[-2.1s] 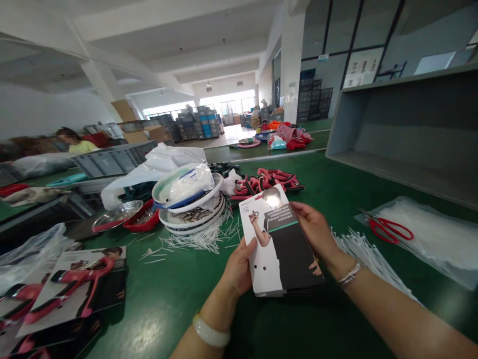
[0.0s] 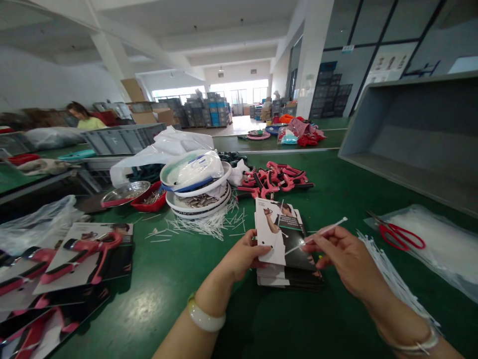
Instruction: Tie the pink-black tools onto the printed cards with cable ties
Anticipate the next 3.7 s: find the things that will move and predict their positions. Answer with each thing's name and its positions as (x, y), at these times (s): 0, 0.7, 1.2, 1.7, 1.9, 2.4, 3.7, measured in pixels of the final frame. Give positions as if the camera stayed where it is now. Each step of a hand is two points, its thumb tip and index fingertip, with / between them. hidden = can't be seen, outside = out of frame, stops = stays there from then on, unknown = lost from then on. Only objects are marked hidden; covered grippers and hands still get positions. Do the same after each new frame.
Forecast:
printed backing card: (279, 238) (279, 230) (276, 226) (278, 229) (276, 233) (278, 224) (274, 227)
white cable tie: (281, 212) (281, 209) (281, 205) (283, 209) (276, 210) (281, 205) (272, 202)
white cable tie: (317, 234) (316, 234) (305, 236) (298, 239) (292, 244) (274, 238) (270, 241)
left hand: (273, 248)/(265, 234) (285, 251)/(273, 232) (287, 244)/(276, 230) (289, 252)/(279, 253) (282, 252)/(271, 252) (275, 236)/(274, 238) (275, 230)/(270, 236)
right hand: (311, 234)/(314, 239) (310, 233)/(311, 236) (299, 234)/(302, 239) (298, 239)/(300, 244) (305, 235)/(307, 234) (298, 253)/(292, 240) (292, 254)/(287, 242)

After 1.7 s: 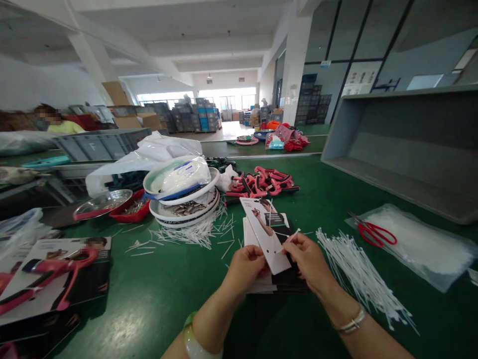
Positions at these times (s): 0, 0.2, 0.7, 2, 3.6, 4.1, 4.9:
white cable tie: (270, 213) (263, 215) (267, 210) (258, 208) (261, 218) (267, 221) (265, 222)
white cable tie: (284, 243) (278, 249) (260, 244) (254, 248) (265, 253) (270, 256) (272, 257)
left hand: (275, 256)/(267, 258) (269, 257)/(258, 258) (262, 241)/(261, 243) (261, 236)/(257, 242) (253, 246)/(241, 228) (257, 251)/(247, 231) (258, 251)/(250, 232)
right hand: (284, 243)/(287, 247) (291, 238)/(293, 237) (284, 257)/(279, 244) (278, 259)/(274, 246) (290, 204)/(288, 197) (288, 193)/(288, 192) unknown

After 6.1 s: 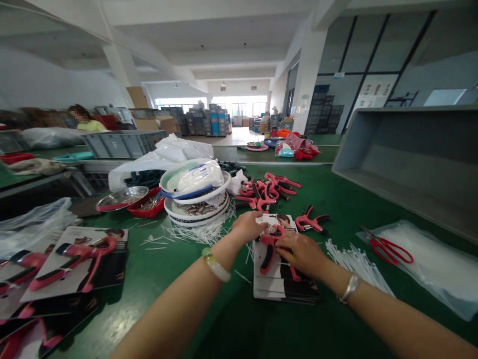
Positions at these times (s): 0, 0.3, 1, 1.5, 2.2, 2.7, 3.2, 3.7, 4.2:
white cable tie: hidden hidden (274, 233) (276, 233) (276, 231) (276, 230) (276, 229) (277, 242) (280, 247)
left hand: (268, 225)/(264, 218) (281, 223)/(281, 224) (276, 234)/(279, 233) (275, 236)/(279, 234) (278, 233)/(281, 234) (276, 231)/(278, 232) (275, 232)/(277, 235) (274, 241)/(276, 236) (274, 240)/(278, 235)
right hand: (279, 249)/(275, 249) (278, 245)/(276, 246) (275, 236)/(277, 246) (274, 236)/(280, 246) (276, 240)/(284, 246) (279, 239)/(275, 232) (279, 236)/(272, 233) (283, 246)/(281, 253) (286, 254)/(284, 262)

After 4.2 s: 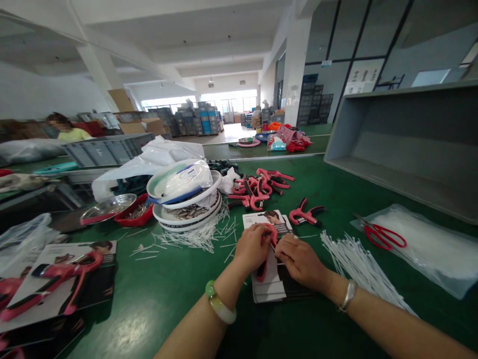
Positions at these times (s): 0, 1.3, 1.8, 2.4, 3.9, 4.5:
white cable tie: hidden (259, 255) (261, 256) (261, 256) (267, 261) (262, 264)
left hand: (267, 238)/(271, 232) (255, 257)/(258, 255) (254, 258)/(259, 258) (254, 257)/(260, 257) (267, 262)/(270, 260) (263, 270)/(267, 252)
right hand: (278, 252)/(277, 260) (261, 271)/(264, 269) (265, 257)/(261, 248) (266, 258)/(263, 249) (273, 259)/(268, 263) (272, 263)/(268, 269)

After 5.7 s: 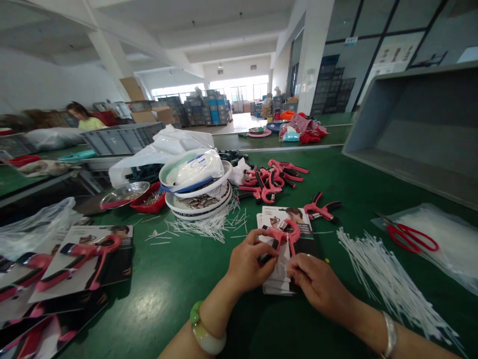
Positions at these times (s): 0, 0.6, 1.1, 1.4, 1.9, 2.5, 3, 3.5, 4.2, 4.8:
red-handled scissors: (407, 235) (407, 235) (399, 232) (397, 231) (369, 249) (309, 242) (311, 243) (312, 261) (299, 252) (305, 254)
white cable tie: (283, 263) hidden hidden hidden hidden hidden hidden (270, 256) (274, 256) (281, 258)
left hand: (273, 259)/(278, 255) (265, 250)/(268, 244) (270, 252)/(265, 248) (271, 252)/(266, 248) (282, 255)/(281, 253) (279, 248)/(279, 255) (279, 248)/(280, 256) (257, 239)/(254, 238) (269, 253)/(268, 248) (275, 254)/(274, 249)
right hand: (290, 264)/(291, 273) (343, 247)/(344, 255) unknown

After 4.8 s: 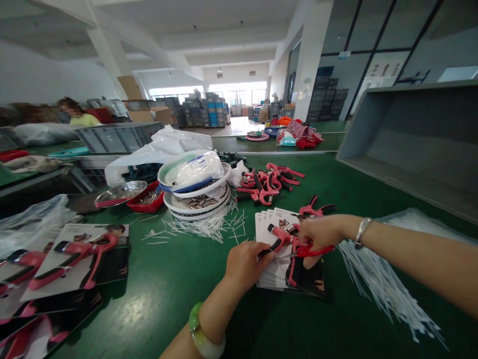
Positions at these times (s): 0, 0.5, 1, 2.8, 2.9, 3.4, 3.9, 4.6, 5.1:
printed backing card: (294, 248) (299, 250) (298, 250) (156, 275) stops
printed backing card: hidden hidden hidden (284, 251) (286, 253) (298, 253) (282, 245) (293, 246) (299, 256)
pink-black hand gripper: (284, 246) (288, 247) (287, 247) (147, 277) stops
red-handled scissors: (303, 252) (311, 256) (310, 252) (403, 239) stops
white cable tie: hidden hidden hidden (336, 234) (343, 231) (333, 235) (306, 260) (304, 256) hidden
left hand: (274, 253)/(272, 249) (275, 256)/(275, 251) (276, 257)/(275, 251) (266, 248)/(252, 255) (270, 258)/(261, 257) (285, 257)/(278, 242) (279, 248)/(270, 233) (282, 255)/(276, 235) (285, 259)/(281, 245)
right hand: (307, 271)/(320, 253) (317, 273)/(328, 254) (312, 272)/(324, 256) (336, 234)/(344, 244) (341, 230)/(350, 244) (344, 235)/(338, 231) (322, 270)/(317, 266) (309, 264)/(304, 257) (316, 239)/(306, 239)

